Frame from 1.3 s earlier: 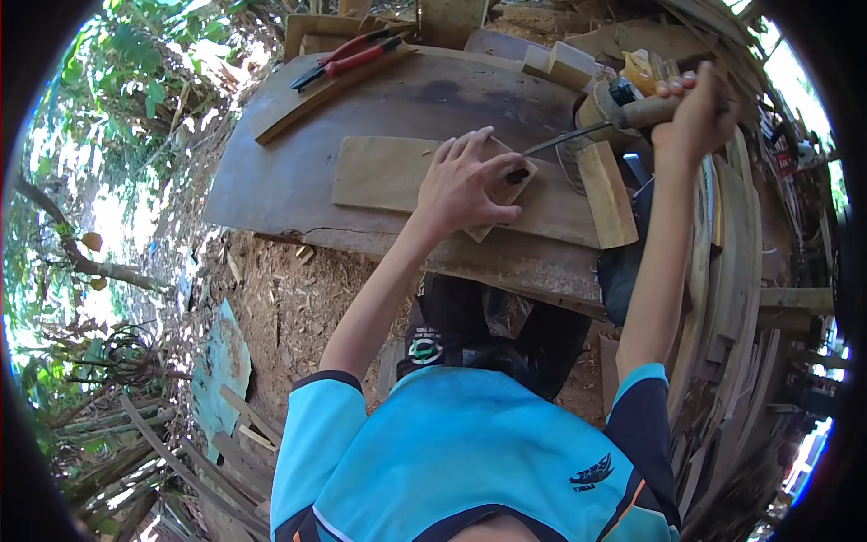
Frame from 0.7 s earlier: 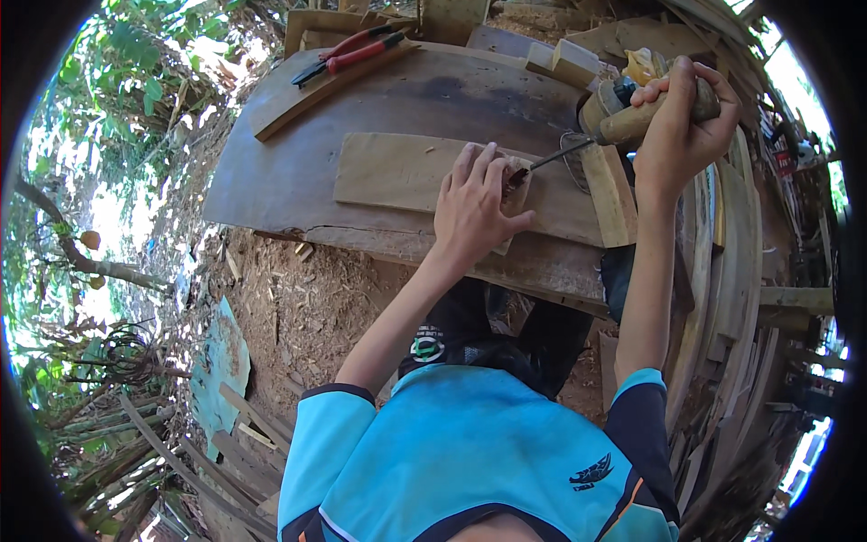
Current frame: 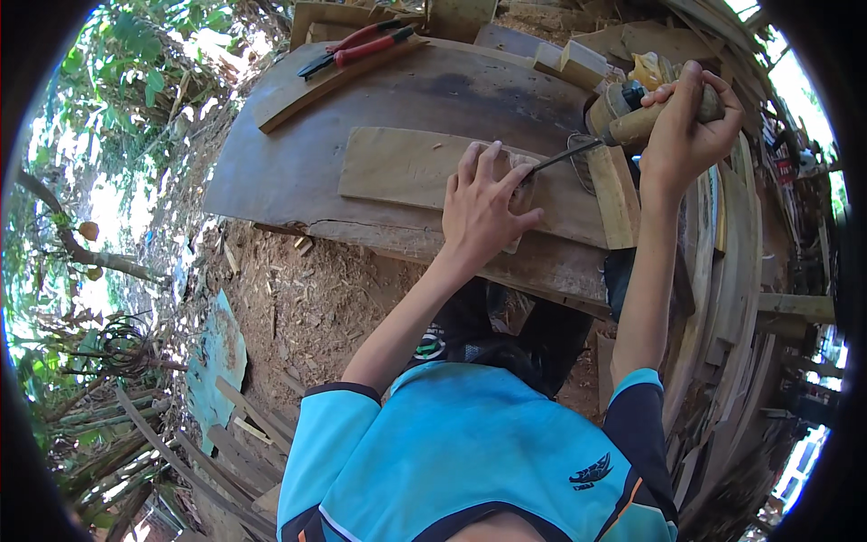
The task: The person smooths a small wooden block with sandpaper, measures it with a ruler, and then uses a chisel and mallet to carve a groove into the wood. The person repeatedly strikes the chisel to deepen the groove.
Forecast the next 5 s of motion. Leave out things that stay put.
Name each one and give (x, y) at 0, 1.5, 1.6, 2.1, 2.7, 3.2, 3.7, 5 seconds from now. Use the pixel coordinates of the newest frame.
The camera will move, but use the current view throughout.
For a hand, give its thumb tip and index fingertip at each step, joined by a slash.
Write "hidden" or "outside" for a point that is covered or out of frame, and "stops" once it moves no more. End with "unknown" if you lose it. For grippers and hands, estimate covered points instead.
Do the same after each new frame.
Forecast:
wood-handled chisel: (620, 131) (611, 143) (609, 142) (611, 108) (632, 113) (609, 100) (584, 85) (602, 87)
long rectangular wooden mallet block: (614, 198) (614, 198) (614, 198) (667, 172) (737, 137) (825, 172) (816, 152) (749, 137)
left hand: (535, 214)/(526, 167) (532, 211)/(521, 161) (531, 212)/(524, 162) (658, 115)/(650, 80) (665, 140)/(655, 123) (634, 125)/(636, 106) (617, 105)/(612, 90) (629, 123)/(627, 106)
right hand: (687, 66)/(699, 74) (647, 71)/(658, 89) (642, 70)/(656, 86) (575, 92)/(598, 51) (752, 170)/(773, 134) unknown

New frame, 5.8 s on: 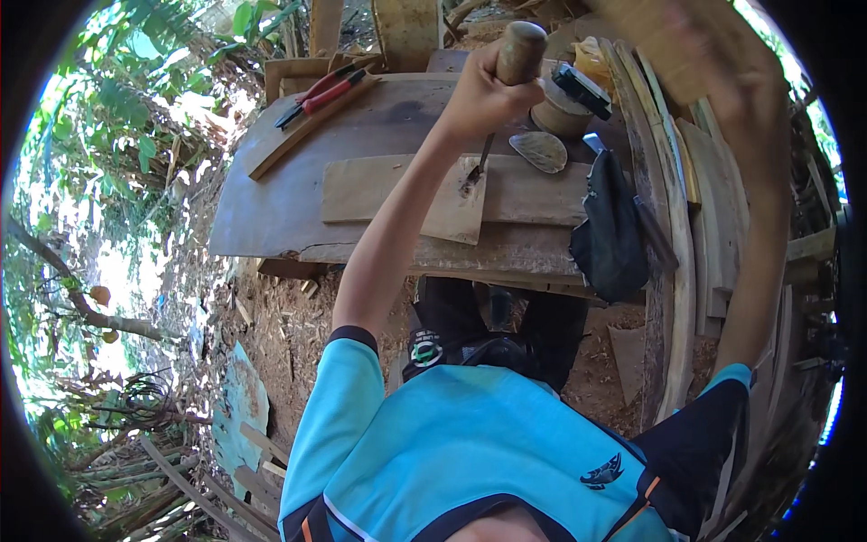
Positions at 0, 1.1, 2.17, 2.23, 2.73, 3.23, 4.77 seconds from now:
wood-handled chisel: (511, 76) (438, 90) (512, 79) (533, 80) (559, 92) (507, 80) (484, 87)
long rectangular wooden mallet block: (661, 41) (545, 217) (547, 214) (550, 212) (648, 45) (727, 66) hidden
left hand: (546, 94)/(534, 81) (468, 81)/(457, 74) (546, 90)/(533, 79) (565, 94)/(554, 80) (583, 113)/(583, 93) (539, 89)/(521, 83) (528, 91)/(510, 90)
right hand: (684, 35)/outside (560, 226)/(569, 198) (561, 224)/(569, 194) (565, 218)/(571, 187) (692, 40)/outside (772, 108)/(774, 69) unknown

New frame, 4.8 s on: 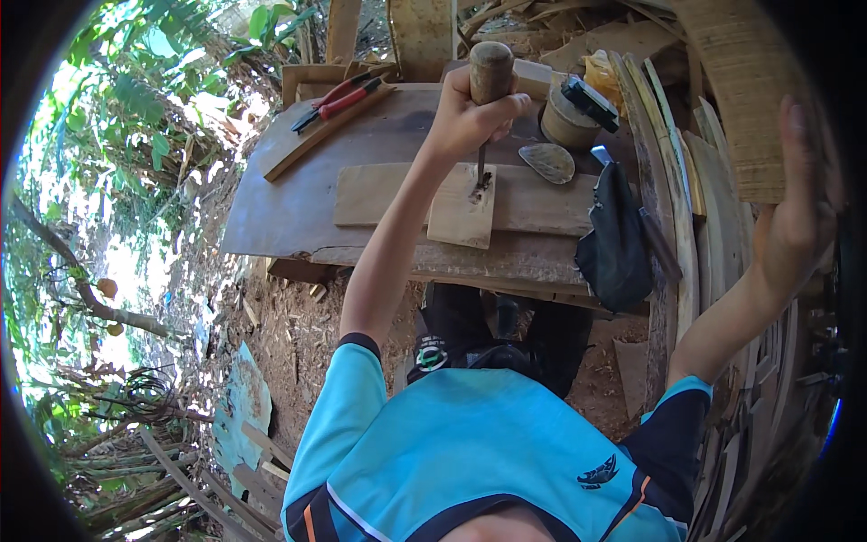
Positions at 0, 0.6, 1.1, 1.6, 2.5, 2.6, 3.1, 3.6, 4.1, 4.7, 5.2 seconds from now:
wood-handled chisel: (488, 98) (488, 96) (498, 94) (426, 115) (560, 210) (549, 229) (537, 236) (550, 219) (569, 205) (587, 186) (589, 188)
small wooden block with carved hole: (462, 206) (462, 206) (462, 206) (462, 206) (498, 212) (498, 211) (498, 209) (484, 214) (489, 180) (515, 188) (512, 190)
long rectangular wooden mallet block: hidden (602, 76) (640, 24) (575, 159) (595, 194) stops
left hand: (530, 102)/(513, 101) (525, 100)/(507, 99) (531, 107)/(516, 102) (436, 79)/(423, 79) (507, 258)/(457, 180) (508, 256)/(460, 181) (502, 258)/(461, 184) (467, 230)/(465, 196) (494, 123)/(514, 142) (534, 139)/(536, 157) (537, 141)/(538, 153)

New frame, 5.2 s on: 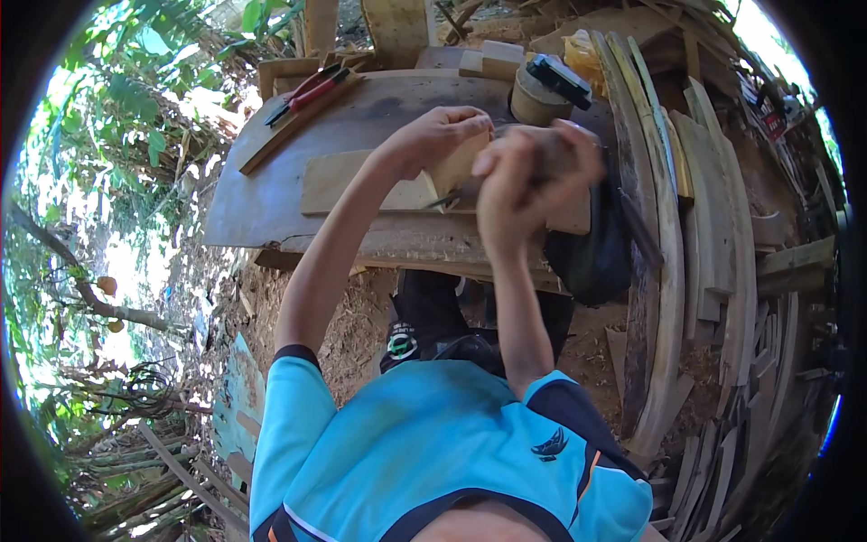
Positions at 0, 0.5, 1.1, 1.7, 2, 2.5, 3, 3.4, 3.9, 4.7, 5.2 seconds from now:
wood-handled chisel: (531, 160) (543, 177) (504, 150) (564, 215) (573, 228) (561, 218) (534, 182) (495, 164) (453, 209) (535, 132) (533, 206)
small wooden block with carved hole: (455, 168) (451, 165) (440, 160) (380, 186) (395, 183) (386, 200) (434, 196) (436, 195) (441, 190) (444, 201) (446, 197)
left hand: (494, 118)/(498, 131) (480, 116)/(485, 128) (473, 117)/(476, 123) (380, 196)/(351, 186) (391, 203)/(374, 179) (379, 218)/(354, 203) (437, 227)/(417, 171) (446, 243)/(426, 184) (467, 235)/(435, 198) (466, 244)/(431, 193) (467, 240)/(440, 198)
right hand: (536, 126)/(588, 119) (628, 119)/(682, 123) (529, 115)/(584, 104) (636, 185)/(641, 193) (639, 199)/(649, 206) (609, 180)/(622, 187) (606, 133)/(643, 131) (545, 118)/(606, 103) (442, 299)/(520, 257) (557, 54)/(572, 68) (569, 174)/(608, 172)

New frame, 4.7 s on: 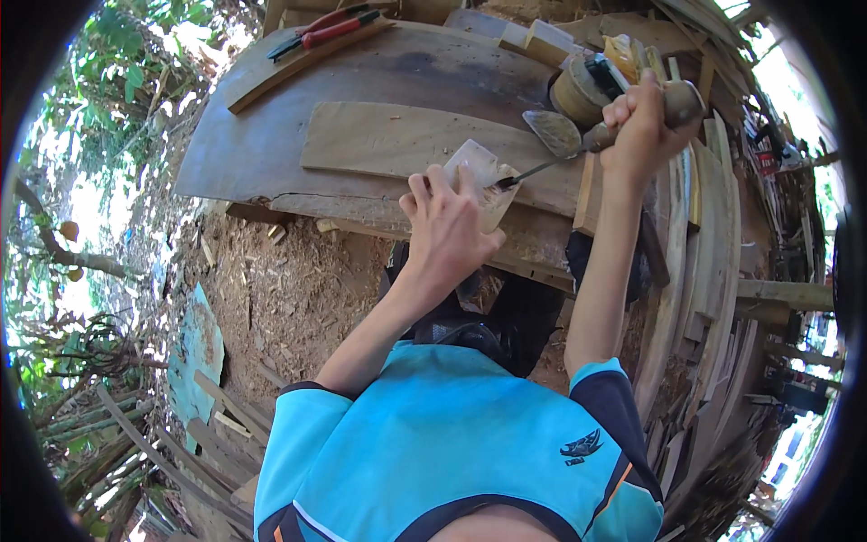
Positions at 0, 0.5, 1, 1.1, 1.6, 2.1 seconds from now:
wood-handled chisel: (599, 138) (605, 223) (598, 216) (603, 206) (591, 220) (602, 160)
left hand: (489, 231)/(460, 169) (493, 228)/(469, 177) (500, 228)/(475, 181) (502, 228)/(476, 181) (503, 230)/(477, 189) (481, 235)/(475, 175)
right hand: (647, 74)/(654, 92) (647, 203)/(683, 214) (659, 214)/(691, 217) (662, 204)/(694, 205) (593, 192)/(626, 203) (639, 119)/(647, 134)

